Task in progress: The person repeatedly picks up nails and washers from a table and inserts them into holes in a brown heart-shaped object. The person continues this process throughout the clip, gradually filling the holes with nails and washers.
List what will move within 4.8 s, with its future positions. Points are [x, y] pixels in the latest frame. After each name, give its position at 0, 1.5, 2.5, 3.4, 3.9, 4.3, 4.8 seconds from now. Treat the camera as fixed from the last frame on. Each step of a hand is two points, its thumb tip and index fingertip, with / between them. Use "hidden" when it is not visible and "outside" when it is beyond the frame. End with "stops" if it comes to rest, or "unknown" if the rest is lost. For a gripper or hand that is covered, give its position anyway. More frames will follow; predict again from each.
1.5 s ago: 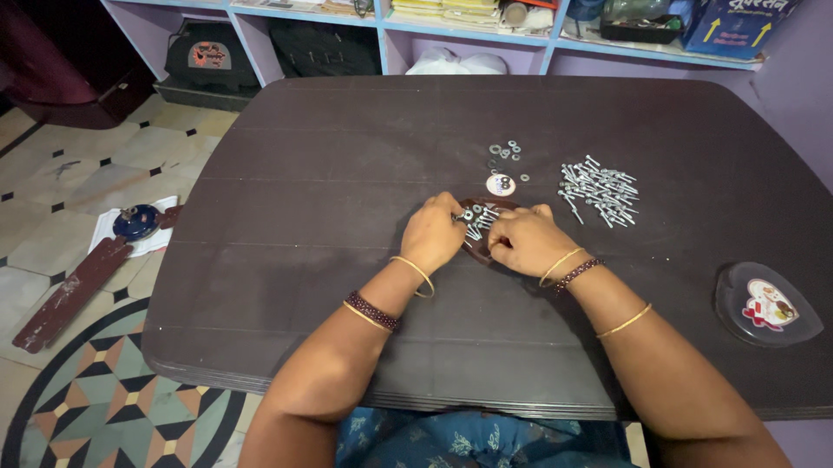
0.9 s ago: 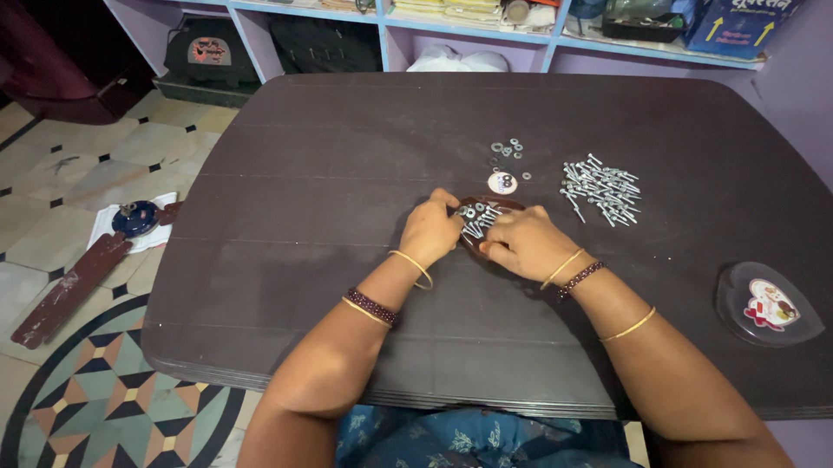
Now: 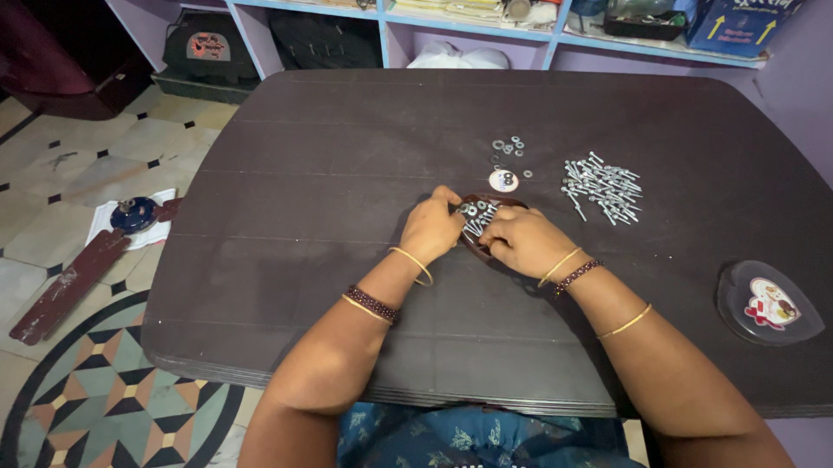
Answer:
left hand: [460, 214]/[454, 202] [458, 215]/[456, 202] [458, 214]/[457, 202] [461, 215]/[466, 208] [466, 219]/[470, 219] stops
right hand: [491, 246]/[485, 243] [493, 247]/[486, 251] [499, 232]/[488, 227] [498, 236]/[485, 230] [497, 235]/[490, 229] [482, 228]/[482, 220] [483, 223]/[482, 218]

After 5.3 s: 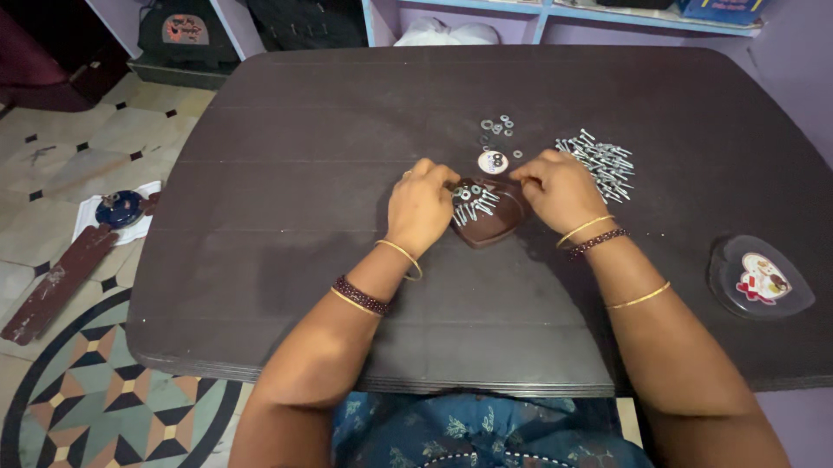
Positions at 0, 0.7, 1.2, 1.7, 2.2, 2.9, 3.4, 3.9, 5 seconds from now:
small silver screw: hidden hidden hidden [483, 204] [484, 206] [566, 185] [566, 174] hidden hidden
left hand: [443, 189]/[454, 181] [462, 212]/[470, 201] [460, 214]/[467, 201] [461, 214]/[466, 201] [459, 213]/[461, 200] [475, 209]/[477, 186] [499, 234]/[510, 218] [488, 193]/[484, 187] [482, 199]/[471, 203]
right hand: [527, 182]/[517, 175] [499, 215]/[496, 213] [485, 214]/[495, 214] [484, 213]/[493, 213] [486, 214]/[492, 213] [562, 200]/[562, 181] [561, 184]/[559, 171] [496, 196]/[500, 188] [486, 205]/[476, 173]

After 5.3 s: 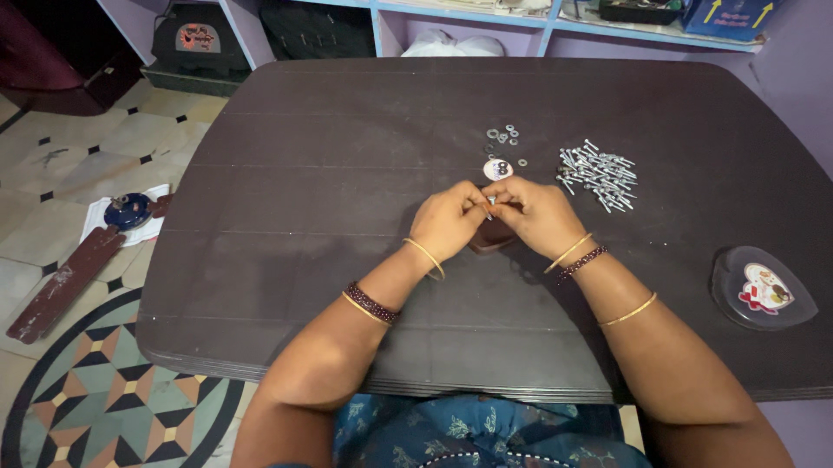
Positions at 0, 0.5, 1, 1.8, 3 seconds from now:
small silver screw: [491, 200] [480, 211] [475, 226] [573, 179] hidden
left hand: [481, 207]/[479, 206] [448, 195]/[458, 192] [453, 212]/[453, 200] [478, 203]/[481, 193] [500, 221]/[509, 207]
right hand: [493, 209]/[490, 192] [487, 219]/[483, 208] [475, 234]/[475, 229] [578, 188]/[573, 174] [546, 201]/[554, 196]

